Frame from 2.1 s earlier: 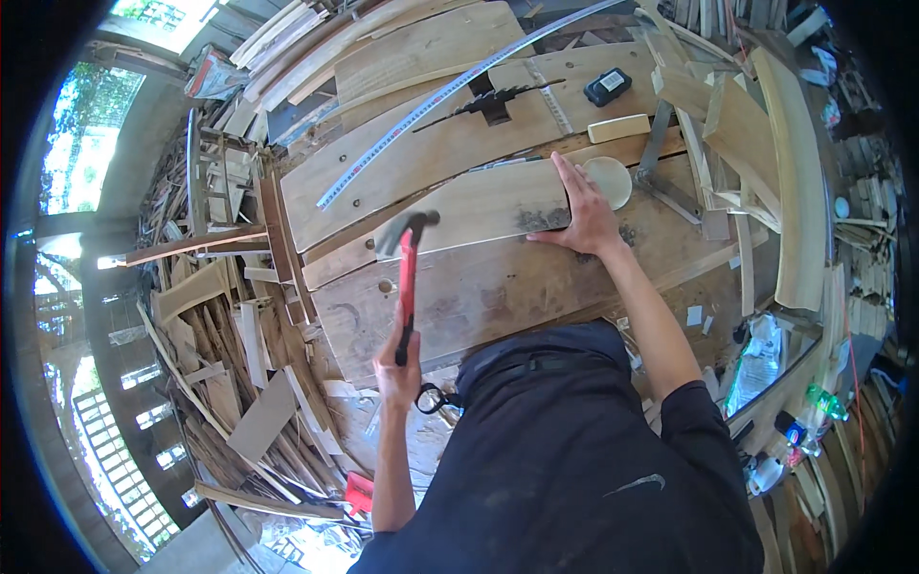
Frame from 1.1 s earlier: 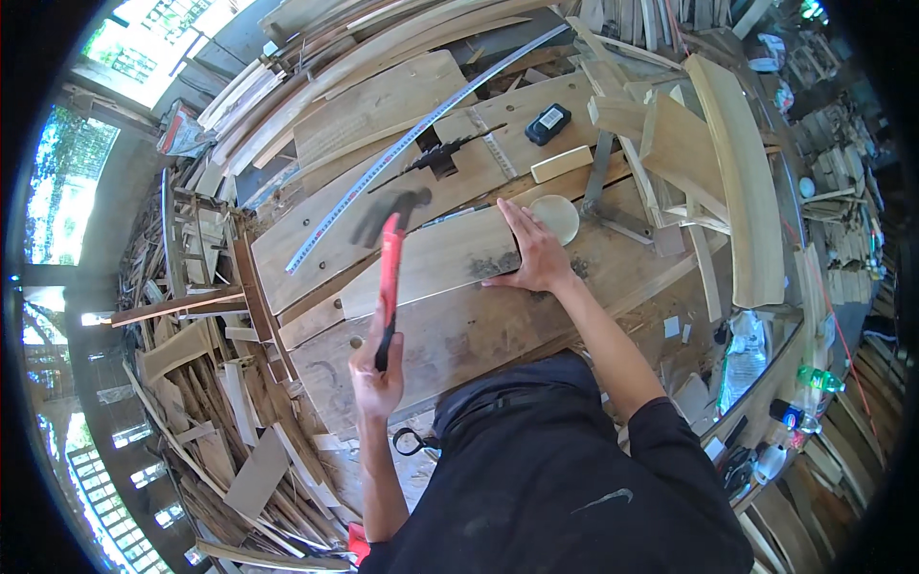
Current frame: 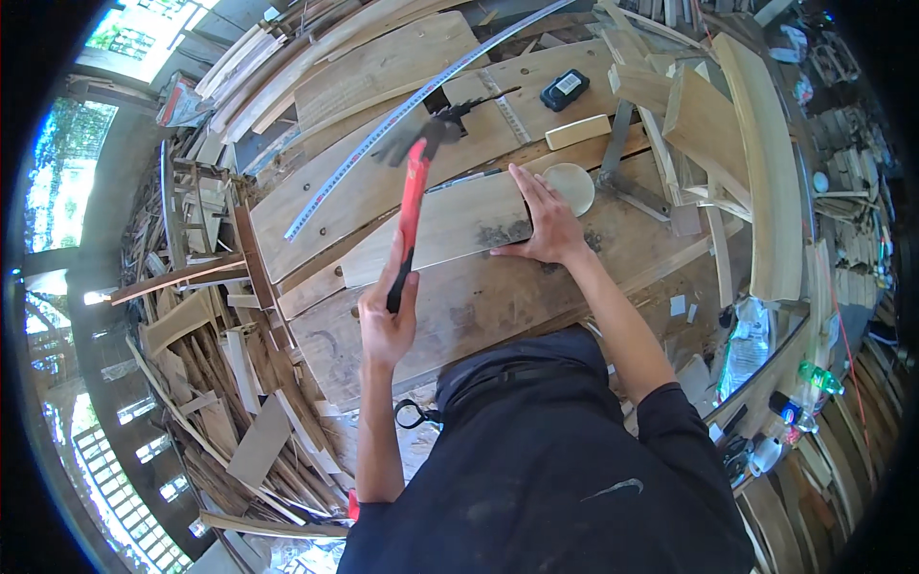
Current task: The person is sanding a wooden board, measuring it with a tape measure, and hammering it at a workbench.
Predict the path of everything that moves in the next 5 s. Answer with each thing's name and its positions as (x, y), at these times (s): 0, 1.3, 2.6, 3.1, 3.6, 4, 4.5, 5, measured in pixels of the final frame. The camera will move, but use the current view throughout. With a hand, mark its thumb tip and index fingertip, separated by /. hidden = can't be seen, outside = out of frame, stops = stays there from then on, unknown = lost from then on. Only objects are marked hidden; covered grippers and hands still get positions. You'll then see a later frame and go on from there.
red-handled claw hammer: (411, 208) (388, 298) (595, 217) (604, 191) (572, 195) (556, 234) (560, 246) (559, 253)
tapered wooden board with dark stain: (442, 227) (437, 229) (435, 226) (445, 235) (457, 222) (468, 218) stops
left hand: (413, 278)/(400, 236) (398, 355)/(379, 323) (407, 280)/(355, 234) (430, 285)/(377, 240) (452, 268)/(413, 219) (457, 263)/(421, 212) stops
right hand: (493, 250)/(515, 164) (496, 253)/(516, 165) (579, 216)/(571, 197) (587, 204)/(600, 141) (559, 208)/(564, 147) (548, 227)/(539, 174) (549, 240)/(542, 189) (548, 238)/(538, 194)

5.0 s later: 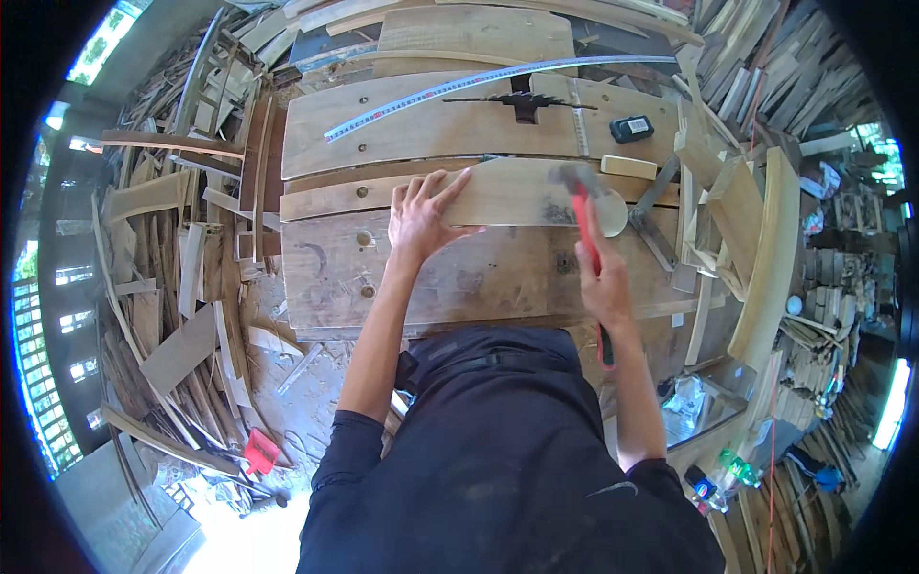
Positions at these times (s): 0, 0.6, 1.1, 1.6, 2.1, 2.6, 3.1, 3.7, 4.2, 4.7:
red-handled claw hammer: (590, 255) (576, 259) (546, 264) (516, 259) (487, 245) (466, 225) (483, 210) (460, 248) (482, 260) (535, 243)
tapered wooden board with dark stain: (508, 194) (502, 199) (474, 201) (455, 206) (441, 206) (439, 208) (444, 207) stops
left hand: (480, 231)/(470, 170) (472, 237)/(466, 175) (427, 241)/(402, 187) (404, 239)/(385, 192) (399, 236)/(380, 188) (403, 237)/(385, 190) (400, 235)/(380, 188) stops
right hand: (582, 240)/(596, 199) (565, 248)/(576, 205) (539, 253)/(548, 206) (514, 249)/(527, 201) (477, 244)/(502, 194) (455, 234)/(482, 181) (461, 223)/(491, 166) (443, 255)/(462, 204) (463, 269)/(486, 222) (508, 245)/(550, 197)

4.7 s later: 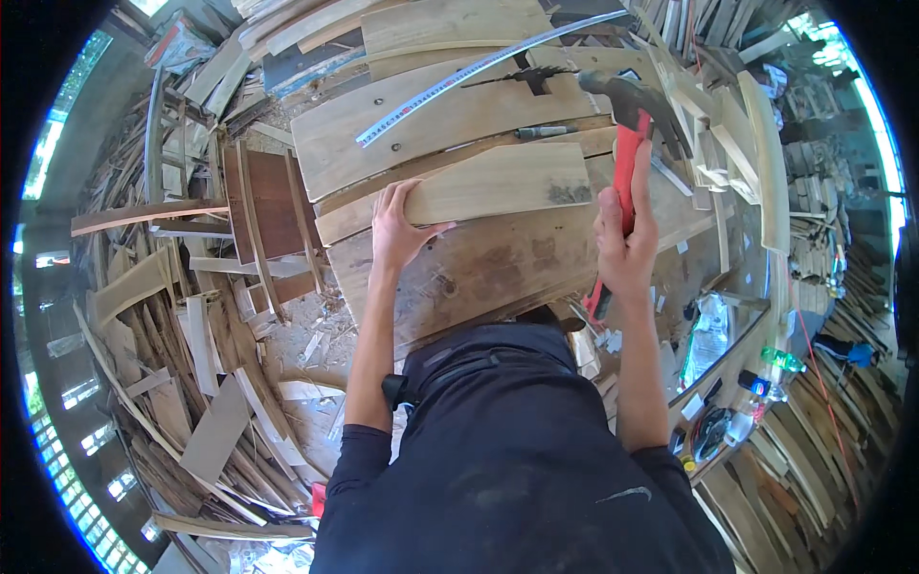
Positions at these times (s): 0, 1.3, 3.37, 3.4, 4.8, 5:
red-handled claw hammer: (623, 194) (597, 227) (606, 222) (599, 227) (549, 221) (531, 231)
right hand: (600, 201)/(624, 153) (588, 212)/(602, 170) (601, 206)/(622, 164) (593, 210)/(613, 167) (535, 217)/(545, 168) (521, 230)/(525, 184)

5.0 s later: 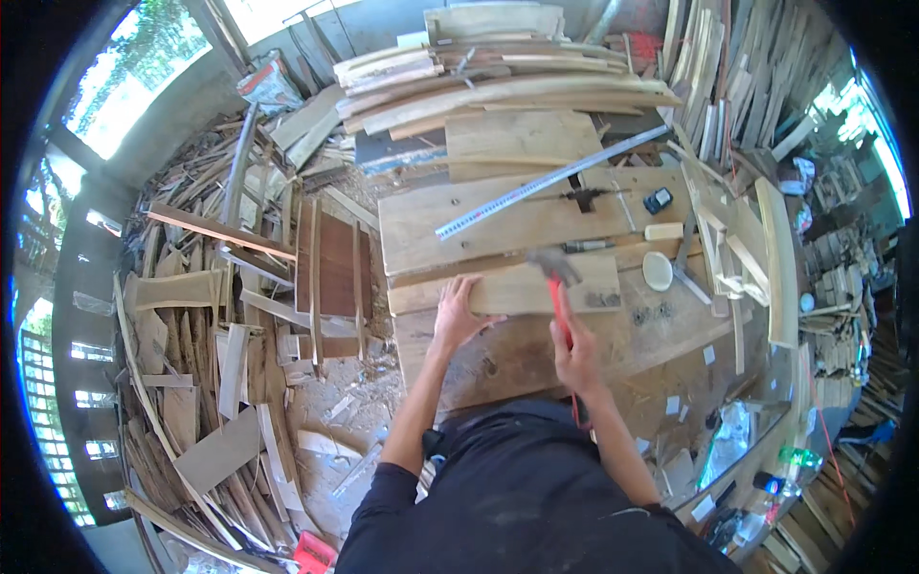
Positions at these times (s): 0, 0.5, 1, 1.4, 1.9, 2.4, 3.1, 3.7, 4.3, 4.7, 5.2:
red-handled claw hammer: (564, 327) (556, 325) (571, 313) (566, 328) (559, 326) (562, 329) (611, 314) (640, 304) (645, 315) stops
measuring tape strip: (557, 177) (557, 177) (557, 177) (557, 177) (557, 177) (557, 177) (557, 177) (557, 177) (550, 167) (610, 295) (615, 301)
tapered wooden board with dark stain: (541, 288) (541, 287) (542, 286) (546, 290) (546, 288) (548, 288) (536, 288) (509, 291) stops
right hand: (556, 326)/(563, 288) (545, 331)/(553, 292) (559, 320)/(568, 283) (552, 329)/(561, 290) (547, 329)/(559, 289) (551, 327)/(560, 289) (602, 314)/(619, 285) (633, 305)/(644, 283) (626, 327)/(640, 307) (597, 299)/(598, 284) (611, 295)/(607, 293)

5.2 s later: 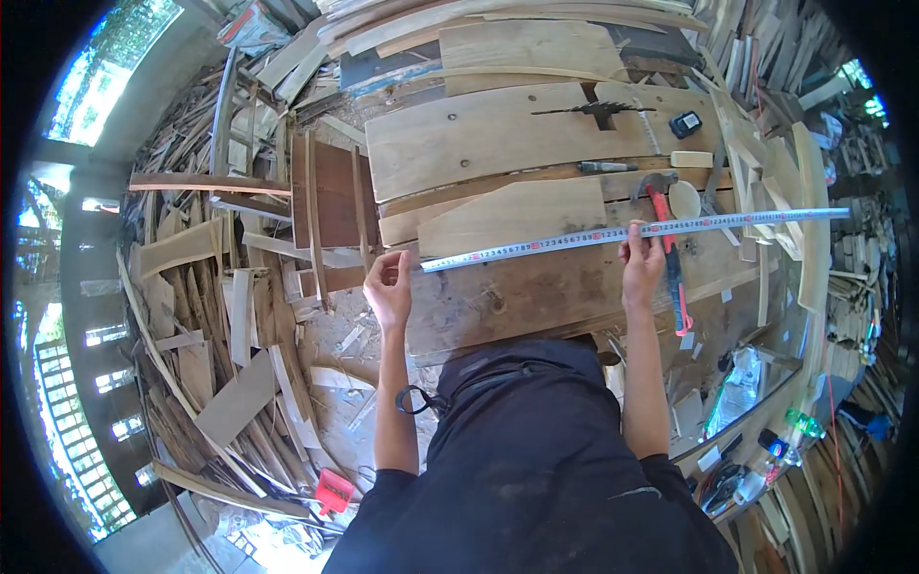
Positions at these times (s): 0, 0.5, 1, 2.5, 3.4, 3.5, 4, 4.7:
measuring tape strip: (639, 231) (636, 238) (659, 237) (634, 163) (659, 234) (660, 228) (691, 177) (708, 182)
left hand: (410, 250)/(405, 250) (412, 257)/(413, 253) (424, 238)/(422, 235) (426, 247)/(422, 250) (423, 224)/(419, 226) (423, 224)/(419, 227) (466, 192)/(457, 193) (497, 185)/(487, 182)
right hand: (636, 225)/(631, 222) (641, 230)/(637, 229) (625, 231)/(627, 230) (608, 175)/(615, 176) (625, 234)/(629, 233) (629, 225)/(632, 225) (648, 173)/(653, 173) (670, 173)/(671, 175)

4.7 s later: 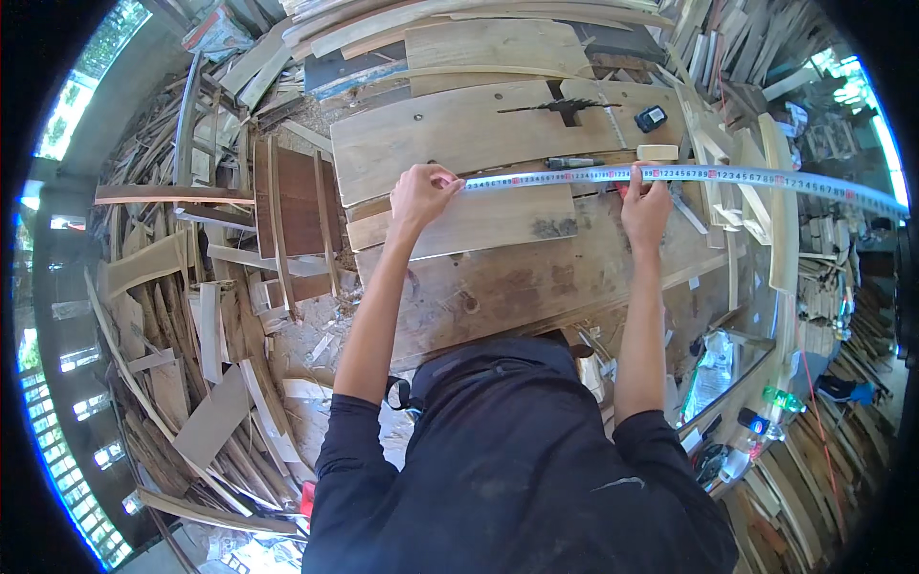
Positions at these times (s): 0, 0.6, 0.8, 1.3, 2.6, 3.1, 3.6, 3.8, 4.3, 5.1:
measuring tape strip: (675, 172) (638, 220) (632, 222) (620, 196) (608, 151) (599, 137) (633, 155) (662, 171) (667, 175) (442, 100)
left hand: (462, 183)/(452, 180) (400, 245)/(393, 246) (393, 252)/(386, 252) (383, 239)/(377, 241) (392, 230)/(384, 236) (392, 230)/(384, 235) (421, 191)/(412, 190) (455, 180)/(447, 180) (460, 174)/(455, 173) (347, 250)/(349, 239)
right hand: (636, 165)/(637, 166) (605, 217)/(607, 218) (594, 222)/(597, 222) (582, 197)/(583, 198) (578, 163)/(580, 162) (570, 149)/(571, 148) (616, 163)/(613, 159) (642, 176)/(640, 172) (643, 179)/(642, 176) (555, 154)/(556, 149)

